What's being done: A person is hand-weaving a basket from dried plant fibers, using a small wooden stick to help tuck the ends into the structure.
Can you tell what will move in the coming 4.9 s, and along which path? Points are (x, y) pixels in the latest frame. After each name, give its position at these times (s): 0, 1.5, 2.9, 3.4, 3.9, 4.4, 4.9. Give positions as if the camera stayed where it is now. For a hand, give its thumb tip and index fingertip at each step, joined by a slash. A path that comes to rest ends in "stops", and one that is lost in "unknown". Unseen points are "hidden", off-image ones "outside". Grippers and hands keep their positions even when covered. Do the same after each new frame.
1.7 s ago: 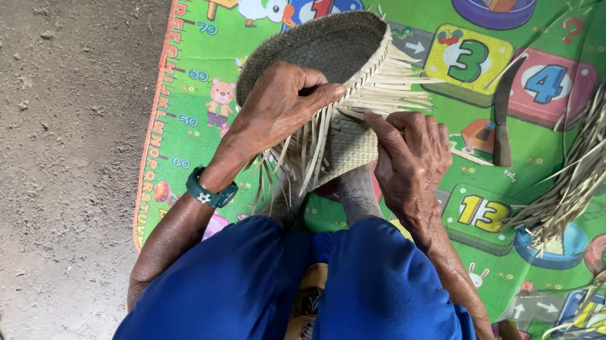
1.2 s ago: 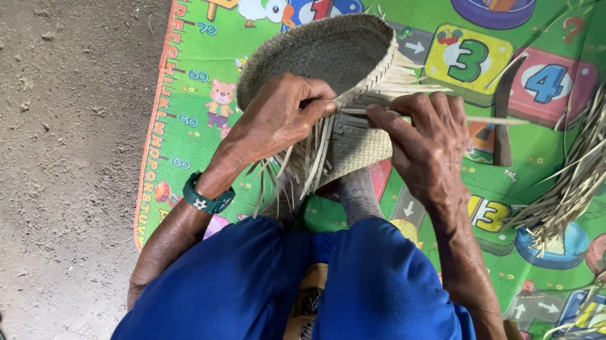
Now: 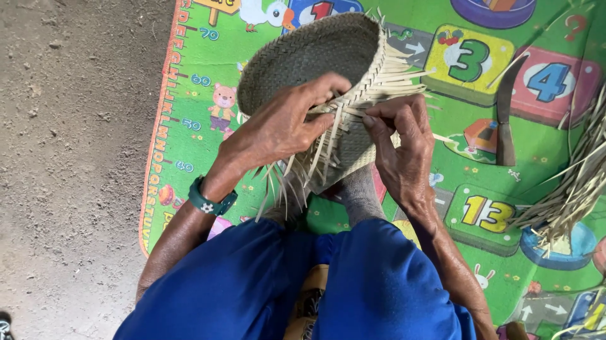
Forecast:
thin wooden stick: (402, 126) (404, 128) (414, 132) (407, 126) (391, 118) (394, 120) (383, 132)
left hand: (330, 119)/(352, 92) (307, 99)/(292, 109) (312, 102)/(300, 109) (317, 98)/(304, 108) (323, 95)/(321, 101) (339, 106)/(320, 81) (346, 112)/(329, 127)
right hand: (368, 114)/(369, 112) (359, 111)/(361, 110) (351, 109)/(373, 120) (345, 113)/(382, 120) (350, 111)/(383, 115) (359, 114)/(390, 117) (351, 136)/(367, 127)

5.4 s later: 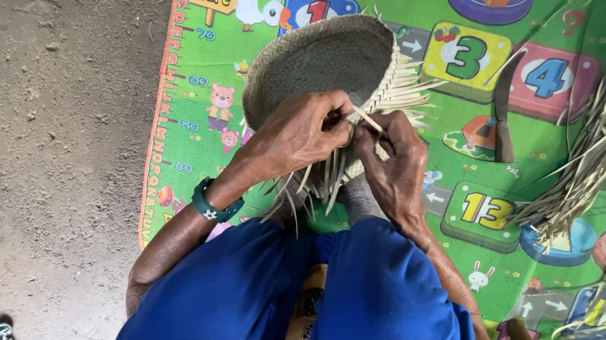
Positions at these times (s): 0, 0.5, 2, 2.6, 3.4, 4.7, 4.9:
thin wooden stick: (379, 128) (402, 127) (411, 144) (427, 136) (410, 125) (402, 121) (402, 120)
left hand: (350, 120)/(337, 129) (345, 109)/(337, 121) (345, 89)/(318, 112) (347, 91)/(317, 115) (360, 84)/(356, 105) (340, 104)/(344, 108) (344, 93)/(347, 88)
right hand: (359, 127)/(364, 124) (406, 133)/(398, 128) (388, 127)/(368, 118) (396, 120)/(368, 111) (374, 115)/(372, 110) (362, 107)/(362, 112) (363, 105)/(363, 108)

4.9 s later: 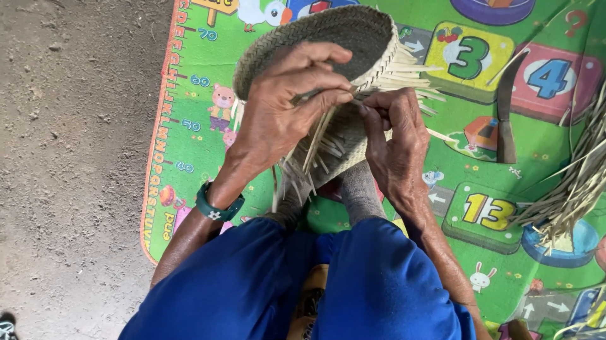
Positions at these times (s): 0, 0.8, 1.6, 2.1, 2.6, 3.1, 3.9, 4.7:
thin wooden stick: (407, 122) (409, 121) (408, 120) (406, 122) (405, 123) (396, 115) (385, 119) (391, 125)
left hand: (350, 95)/(353, 89) (323, 93)/(333, 79) (319, 104)/(311, 110) (314, 105)/(311, 109) (317, 100)/(313, 108) (318, 92)/(308, 104) (347, 105)/(326, 117) (356, 104)/(324, 116)
right hand: (368, 107)/(368, 110) (365, 103)/(368, 106) (365, 107)/(377, 110) (357, 108)/(381, 112) (356, 108)/(385, 115) (352, 109)/(388, 111) (359, 123)/(372, 110) (379, 126)/(383, 123)

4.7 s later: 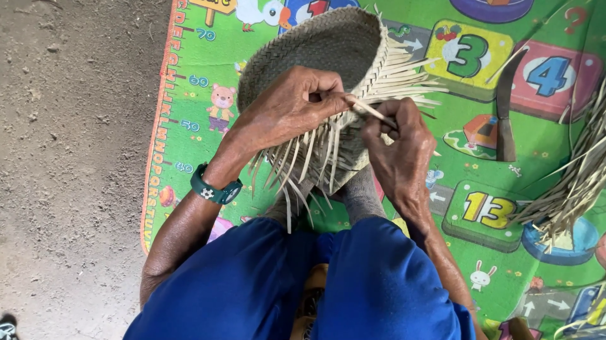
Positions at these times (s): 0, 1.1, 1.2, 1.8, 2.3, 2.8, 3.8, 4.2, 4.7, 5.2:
thin wooden stick: (388, 122) (409, 114) (408, 112) (419, 133) (418, 132) (423, 131) stops
left hand: (352, 101)/(320, 113) (345, 111)/(332, 120) (346, 111)/(327, 122) (350, 82)/(302, 97) (349, 78)/(301, 93) (318, 112)/(334, 115) (335, 83)/(299, 100) (337, 79)/(294, 97) stops
right hand: (376, 123)/(380, 119) (404, 119)/(406, 117) (405, 117)/(410, 115) (378, 120)/(375, 115) (378, 117)/(373, 115) (382, 115)/(376, 110) (381, 114)/(375, 111) (378, 115)/(373, 112) (383, 112)/(377, 106) (379, 109)/(374, 106)

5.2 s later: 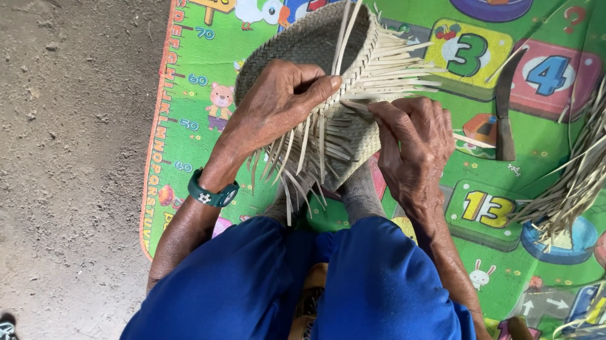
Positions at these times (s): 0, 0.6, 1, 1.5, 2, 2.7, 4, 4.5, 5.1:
woven straw basket: (318, 93) (320, 94) (319, 93) (324, 94) (321, 93) (315, 93) (313, 91) (281, 109) (262, 107)
thin wooden stick: (422, 126) (431, 116) (431, 115) (441, 104) (425, 112) (406, 113) (398, 111) (370, 123) (349, 120)
left hand: (338, 78)/(294, 96) (321, 113)/(331, 112) (342, 92)/(319, 114) (349, 88)/(324, 112) (354, 90)/(342, 109) (346, 86)/(340, 103) (308, 91)/(310, 89) (281, 122)/(285, 125) (241, 120)/(248, 131)
right hand: (379, 109)/(374, 105) (385, 103)/(377, 102) (383, 105)/(373, 101) (393, 103)/(374, 99) (382, 112)/(376, 104) (361, 106)/(363, 107) (356, 100)/(357, 99) (327, 120)/(329, 114) (298, 121)/(305, 117)

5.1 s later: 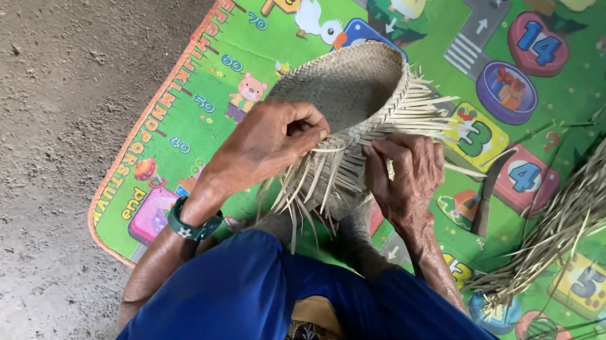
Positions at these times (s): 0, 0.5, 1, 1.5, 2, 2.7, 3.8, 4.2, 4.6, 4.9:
woven straw basket: (339, 125) (333, 123) (336, 119) (340, 115) (341, 113) (341, 107) (334, 107) (337, 108) (342, 108) (344, 109)
thin wooden stick: (422, 159) (416, 156) (419, 150) (421, 147) (418, 144) (416, 142) (426, 136) (422, 139) (423, 144) (431, 138)
left hand: (319, 133)/(323, 145) (322, 124)/(314, 144) (331, 122)/(312, 140) (336, 125)/(318, 141) (329, 127)/(321, 138) (345, 127)/(340, 136) (331, 136)/(331, 143) (337, 137)/(336, 145) (343, 138)/(327, 149) (352, 129)/(341, 136)
right hand: (367, 145)/(376, 144) (358, 142)/(371, 139) (357, 142)/(383, 142) (355, 140)/(383, 141) (353, 140)/(381, 141) (364, 139)/(391, 138) (372, 140)/(382, 140) (377, 136)/(386, 137) (382, 138)/(388, 138) (379, 137)/(385, 125)

